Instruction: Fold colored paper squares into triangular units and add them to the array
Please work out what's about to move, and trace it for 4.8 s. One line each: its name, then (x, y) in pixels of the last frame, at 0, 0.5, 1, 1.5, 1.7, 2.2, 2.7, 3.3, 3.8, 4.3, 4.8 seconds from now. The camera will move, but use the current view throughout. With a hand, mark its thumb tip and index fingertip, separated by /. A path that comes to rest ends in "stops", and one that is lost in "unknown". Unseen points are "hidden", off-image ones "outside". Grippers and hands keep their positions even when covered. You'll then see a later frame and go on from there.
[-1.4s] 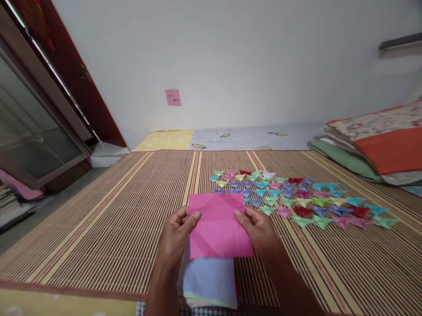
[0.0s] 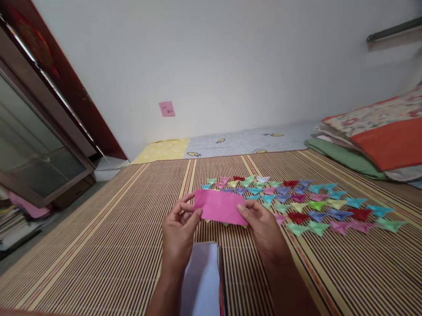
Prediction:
pink paper square: (221, 207) (211, 212) (210, 215) (207, 215) (206, 213) (207, 212) (203, 214) (201, 212) (204, 209) (200, 207) (211, 217)
left hand: (203, 207)/(195, 215) (212, 218)/(210, 225) (210, 218)/(206, 225) (205, 216)/(206, 227) (204, 215)/(206, 223) (206, 216)/(204, 227) (208, 218)/(205, 225) (203, 219)/(200, 224) (210, 218)/(210, 217) (205, 218)/(202, 214) (201, 223)/(209, 216)
right hand: (237, 204)/(240, 207) (231, 207)/(234, 195) (221, 213)/(225, 214) (222, 215)/(223, 217) (228, 212)/(230, 223) (222, 217)/(217, 214) (224, 215)/(223, 217) (232, 223)/(220, 208) (221, 219)/(221, 227) (220, 222)/(219, 225) (223, 224)/(217, 231)

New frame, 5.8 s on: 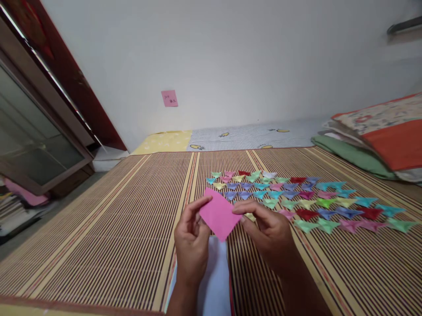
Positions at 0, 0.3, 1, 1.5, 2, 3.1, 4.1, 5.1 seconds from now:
pink paper square: (220, 215) (222, 213) (220, 216) (217, 211) (217, 208) (222, 218) (234, 226) outside
left hand: (212, 214)/(208, 198) (208, 220)/(215, 208) (215, 212)/(216, 212) (215, 212)/(220, 216) (218, 212)/(222, 222) (227, 220)/(229, 225) (229, 223)/(226, 228) unknown
right hand: (242, 216)/(234, 215) (238, 214)/(243, 218) (245, 215)/(236, 218) (233, 219)/(231, 225) (229, 219)/(224, 223) (228, 220)/(232, 231) (237, 223)/(232, 223) outside

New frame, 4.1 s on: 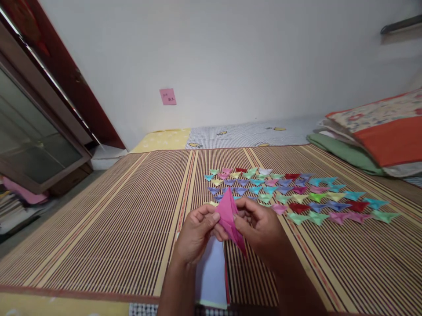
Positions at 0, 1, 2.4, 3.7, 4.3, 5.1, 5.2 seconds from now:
pink paper square: (229, 218) outside hidden hidden hidden hidden hidden
left hand: (224, 214)/(222, 219) outside unknown
right hand: (232, 215)/(227, 215) outside unknown

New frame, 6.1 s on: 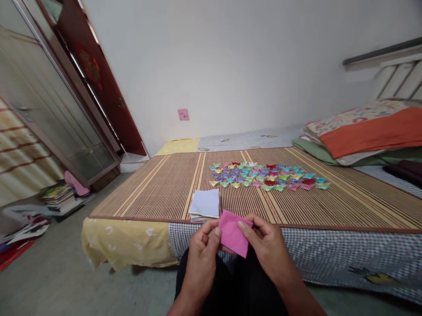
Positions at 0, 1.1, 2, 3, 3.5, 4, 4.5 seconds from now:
pink paper square: (233, 233) (241, 242) (232, 237) (221, 239) (221, 241) (220, 241) (222, 247)
left hand: (225, 225)/(230, 221) (233, 236)/(234, 232) (220, 224)/(226, 218) (214, 220)/(226, 230) (224, 233)/(222, 231) (222, 230)/(220, 238) (229, 238)/(220, 250)
right hand: (237, 222)/(238, 233) (242, 218)/(243, 232) (236, 224)/(244, 236) (231, 231)/(228, 235) (231, 229)/(233, 239) (228, 229)/(230, 231) (224, 230)/(228, 242)

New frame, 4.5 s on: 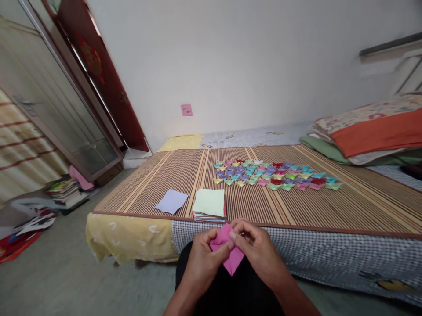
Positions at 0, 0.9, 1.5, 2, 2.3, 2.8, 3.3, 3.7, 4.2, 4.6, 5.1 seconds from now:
pink paper square: (229, 248) (160, 208) (140, 214) (181, 190) (211, 177) (222, 180) (225, 183) (224, 183) (223, 177) stops
lavender paper square: (171, 201) (171, 201) (172, 195) (210, 197) (214, 201) (214, 186) stops
left hand: (236, 239)/(227, 251) (162, 202)/(160, 204) (142, 214)/(141, 213) (184, 188)/(182, 191) (213, 173)/(212, 176) (225, 177)/(223, 179) (227, 177)/(225, 185) (228, 180)/(223, 185) (223, 175)/(220, 179) (222, 174)/(218, 179) (224, 172)/(218, 177)
right hand: (231, 231)/(235, 243) (203, 204)/(201, 202) (174, 203)/(174, 199) (220, 211)/(214, 211) (215, 213)/(215, 215) (233, 172)/(230, 174) (228, 175)/(230, 179) (226, 175)/(228, 180) (227, 173)/(228, 178) (227, 172)/(229, 178) (229, 171)/(232, 178)

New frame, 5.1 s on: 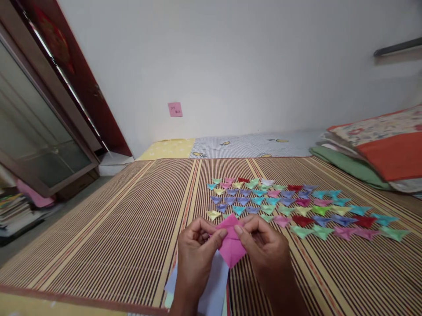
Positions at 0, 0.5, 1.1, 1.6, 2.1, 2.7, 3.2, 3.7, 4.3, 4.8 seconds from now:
pink paper square: (231, 241) (227, 247) (225, 249) (227, 254) (230, 258) (228, 258) (223, 248) (218, 240) (225, 246) (230, 241)
left hand: (229, 229)/(217, 237) (235, 236)/(224, 242) (227, 229)/(221, 243) (236, 239)/(226, 249) (237, 244)/(227, 254) (236, 244)/(226, 256) (228, 235)/(223, 242) (218, 226)/(215, 238) (233, 237)/(225, 241) (219, 229)/(218, 244)
right hand: (238, 225)/(244, 240) (233, 229)/(239, 245) (230, 233)/(228, 229) (235, 235)/(231, 236) (234, 238)/(237, 244) (231, 237)/(234, 240) (225, 241)/(234, 255) (232, 237)/(234, 247) (226, 240)/(226, 247) (232, 234)/(232, 240)

